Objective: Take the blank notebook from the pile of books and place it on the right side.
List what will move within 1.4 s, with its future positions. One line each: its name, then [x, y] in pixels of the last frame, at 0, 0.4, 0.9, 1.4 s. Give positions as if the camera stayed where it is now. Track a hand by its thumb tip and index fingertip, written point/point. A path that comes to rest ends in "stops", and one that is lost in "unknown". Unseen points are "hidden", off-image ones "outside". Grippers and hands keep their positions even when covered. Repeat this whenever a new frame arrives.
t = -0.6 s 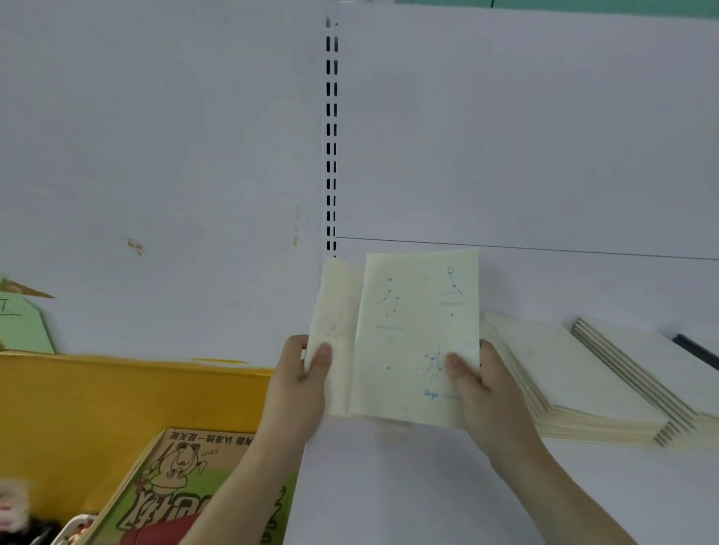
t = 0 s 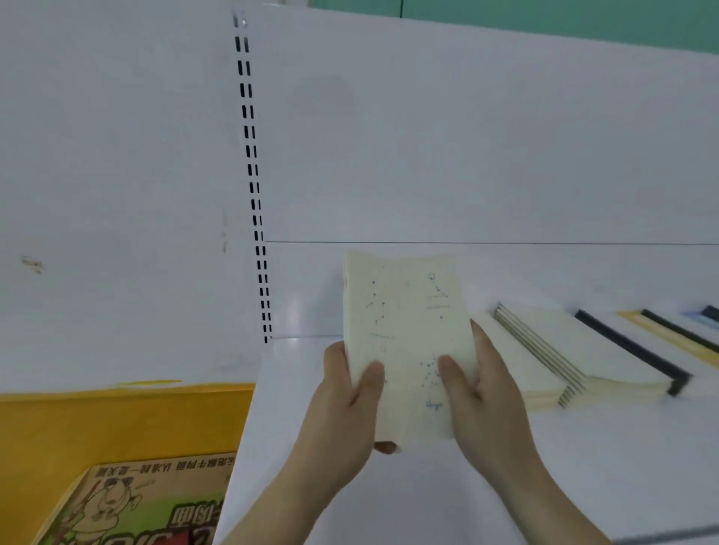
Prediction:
cream notebook with blue constellation drawings: [408, 348] [502, 337] [496, 348] [504, 344]
left hand: [366, 350]/[366, 347] [466, 328]/[455, 334] [476, 326]/[464, 357] [519, 383]/[461, 323]
right hand: [445, 352]/[445, 314] [545, 343]/[542, 313] [523, 344]/[526, 342] [541, 398]/[521, 351]

